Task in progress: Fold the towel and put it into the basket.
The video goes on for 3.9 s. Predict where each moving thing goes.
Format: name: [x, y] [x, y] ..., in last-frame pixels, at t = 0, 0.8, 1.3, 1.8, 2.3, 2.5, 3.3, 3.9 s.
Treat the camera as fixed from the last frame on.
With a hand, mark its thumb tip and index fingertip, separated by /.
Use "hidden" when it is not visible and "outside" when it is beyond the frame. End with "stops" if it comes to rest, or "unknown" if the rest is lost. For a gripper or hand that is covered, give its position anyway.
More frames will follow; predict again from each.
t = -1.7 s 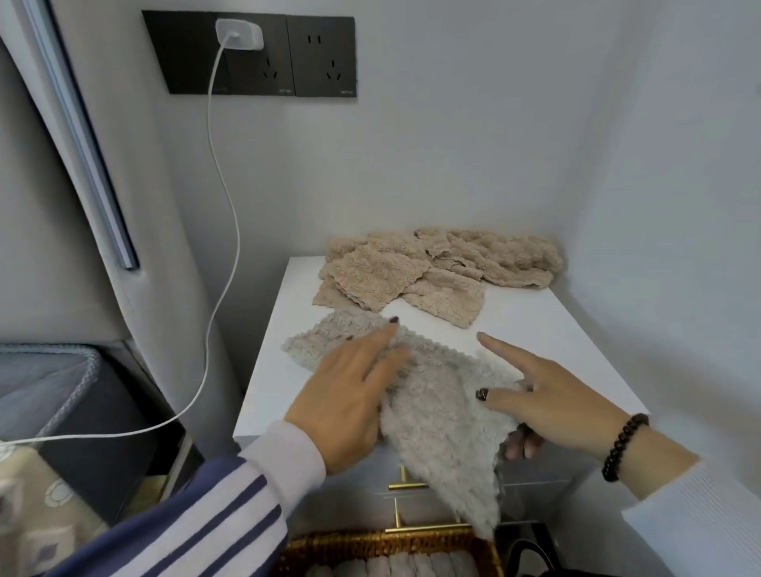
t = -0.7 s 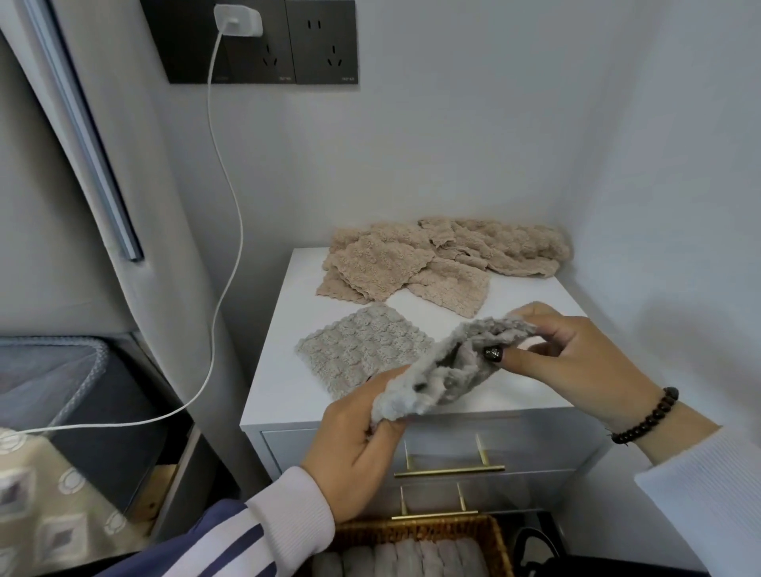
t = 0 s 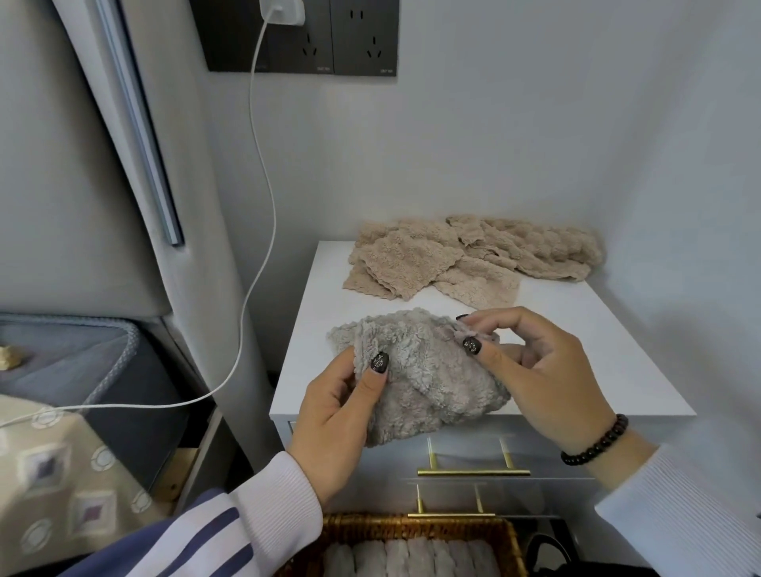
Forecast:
grey textured towel: [422, 372] [427, 376] [396, 371] [389, 366] [393, 368] [388, 372] [393, 375] [399, 384]
left hand: [381, 368]/[401, 347] [373, 368]/[392, 341] [344, 342]/[347, 363] [344, 331]/[335, 356] [370, 340]/[371, 313] [378, 361]/[373, 318] [371, 446]/[377, 369] [352, 426]/[365, 386]
right hand: [472, 337]/[476, 327] [467, 335]/[463, 326] [429, 327]/[438, 322] [423, 317]/[436, 317] [428, 321]/[415, 282] [395, 353]/[384, 324] [421, 440]/[400, 363] [441, 435]/[421, 390]

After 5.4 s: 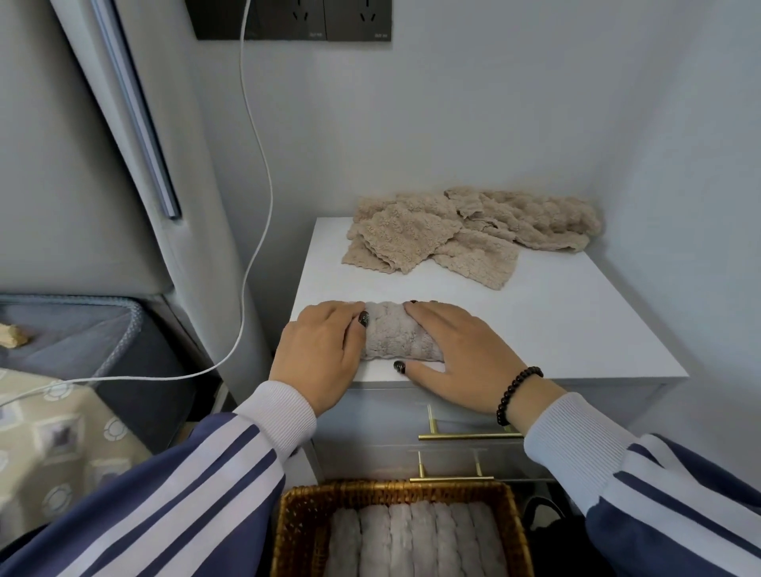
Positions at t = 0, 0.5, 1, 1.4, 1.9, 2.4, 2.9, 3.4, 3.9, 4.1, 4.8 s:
grey textured towel: [395, 332] [384, 361] [335, 501] [321, 535] [320, 526] [322, 518] [326, 518] [323, 561] [316, 569] [321, 572] [321, 572]
left hand: [359, 319]/[361, 307] [360, 422]/[360, 411] [346, 464]/[342, 463] [324, 507]/[312, 516] [320, 520]/[307, 534] [321, 529]/[314, 540] [333, 526]/[325, 539] [331, 519]/[326, 530] [328, 516]/[316, 523] [340, 495]/[332, 506] [414, 360]/[423, 370]
right hand: [399, 353]/[403, 296] [420, 397]/[417, 341] [337, 538]/[330, 487] outside/[310, 557] [307, 562]/[305, 562] [316, 571]/[325, 563] [323, 569]/[336, 559] [346, 567]/[336, 560] [353, 555]/[340, 552] [371, 523]/[363, 521] [452, 357]/[448, 353]

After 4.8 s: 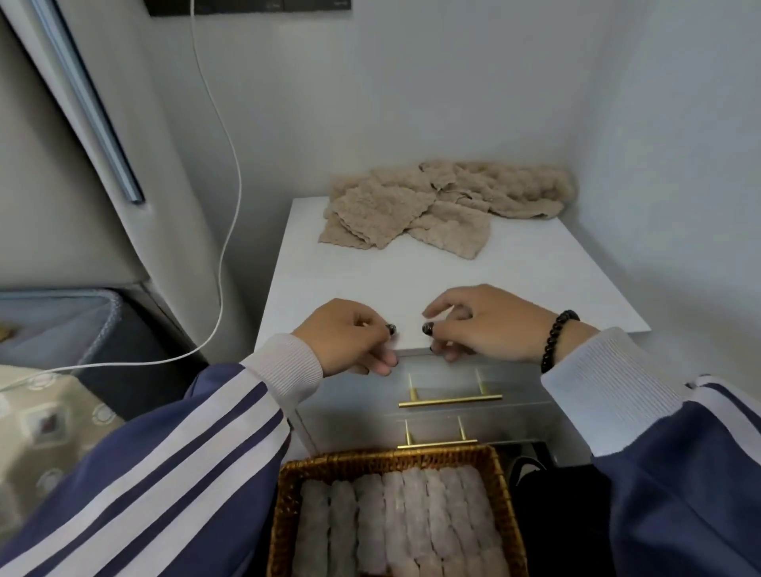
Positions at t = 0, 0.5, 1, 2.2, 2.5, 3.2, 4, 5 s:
beige textured towel: [376, 211] [376, 211] [379, 213] [395, 254] [382, 259] [340, 229] [346, 247] [435, 211]
beige textured towel: [452, 227] [452, 227] [452, 227] [452, 227] [436, 272] [450, 227] hidden hidden
left hand: [387, 330]/[396, 339] [368, 255]/[366, 240] [375, 240]/[384, 244] [390, 278]/[375, 232] [343, 243]/[366, 236] [296, 180]/[311, 164] [344, 244]/[340, 223] [318, 190]/[306, 175]
right hand: [421, 324]/[419, 322] [409, 271]/[416, 250] [404, 273]/[412, 259] [439, 232]/[414, 217] [434, 227]/[422, 181] [434, 227]/[462, 205] [330, 237]/[307, 190] [530, 52]/[539, 34]

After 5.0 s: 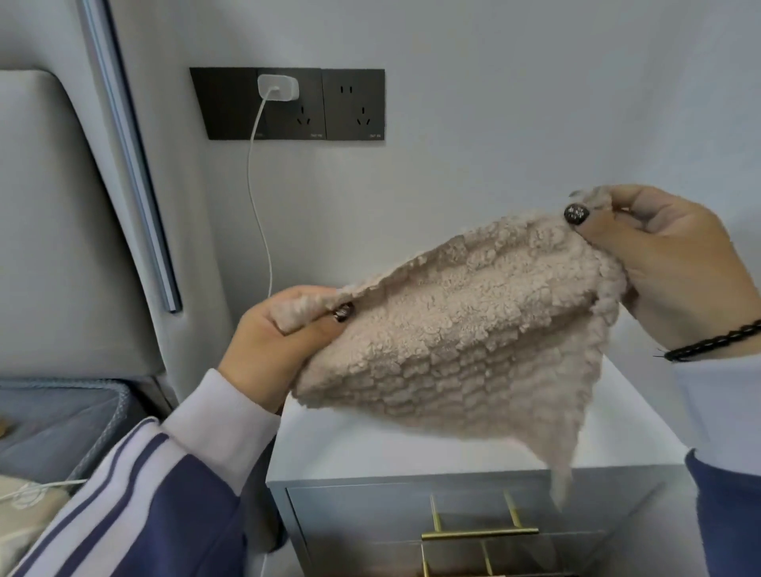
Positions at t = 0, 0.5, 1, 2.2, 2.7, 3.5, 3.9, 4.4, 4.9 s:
beige textured towel: [470, 333] [455, 371] [464, 364] [407, 429] [407, 427] [407, 426] [422, 426] [411, 426] [429, 424]
left hand: [367, 329]/[350, 304] [341, 265]/[350, 270] [361, 353]/[359, 352] [310, 381]/[303, 403] [319, 377]/[313, 365] [375, 490]/[368, 427] [403, 456]/[401, 376] [394, 446]/[379, 373] [425, 506]/[409, 429]
right hand: [568, 213]/[572, 194] [568, 251]/[564, 248] [597, 400]/[579, 362] [489, 355]/[492, 371] [488, 351]/[504, 358] [451, 406]/[465, 357] [463, 388]/[458, 350] [441, 421]/[442, 365] [486, 374]/[488, 374]

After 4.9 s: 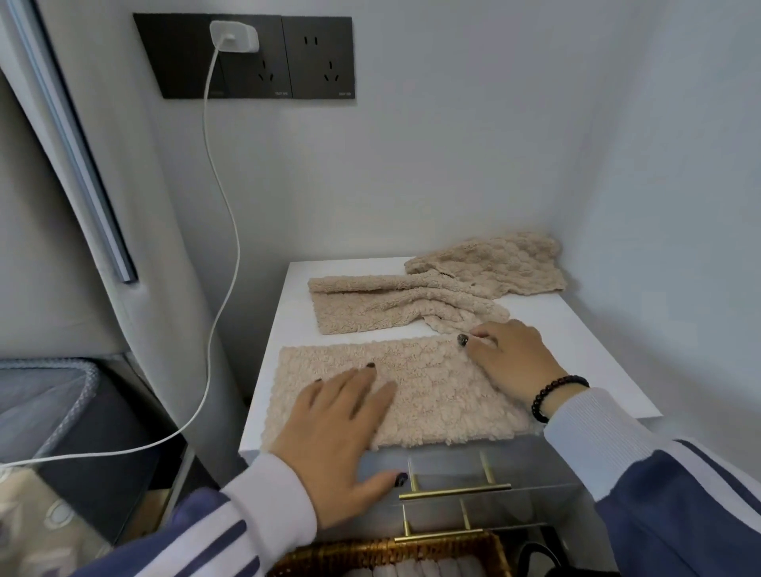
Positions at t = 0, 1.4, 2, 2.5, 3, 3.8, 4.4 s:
beige textured towel: [404, 390] [397, 353] [342, 411] [319, 405] [350, 397] [394, 385] [395, 389]
left hand: [398, 467]/[384, 396] [392, 344]/[412, 331] [302, 407]/[307, 411] [266, 389]/[250, 421] [306, 365]/[288, 381] [364, 367]/[370, 333] [362, 449]/[382, 404]
right hand: [461, 339]/[464, 340] [476, 289]/[465, 279] [362, 363]/[405, 370] [333, 353]/[369, 364] [375, 356]/[392, 370] [417, 405]/[401, 378] [436, 454]/[406, 411]

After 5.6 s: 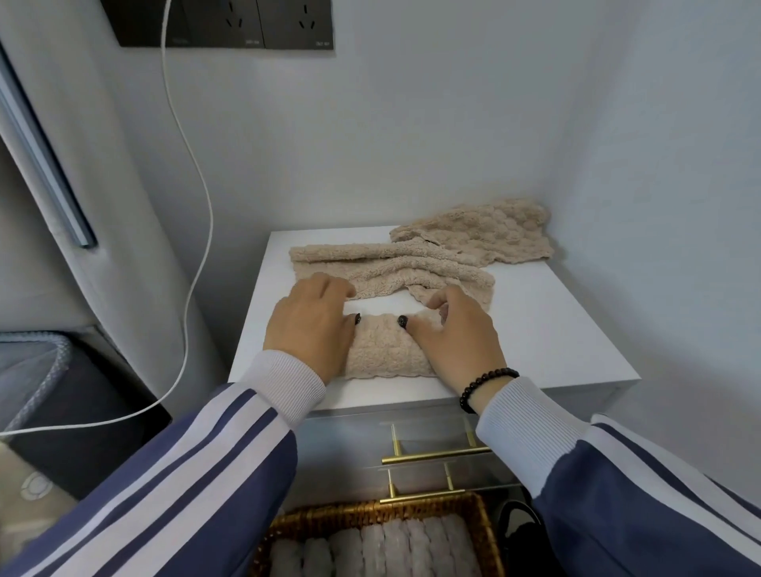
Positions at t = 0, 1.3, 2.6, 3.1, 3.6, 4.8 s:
beige textured towel: [383, 346] [359, 534] outside outside outside outside
left hand: [349, 313]/[351, 290] [363, 545]/[347, 512] outside outside outside outside
right hand: [406, 313]/[428, 305] [366, 480]/[380, 429] outside outside outside outside

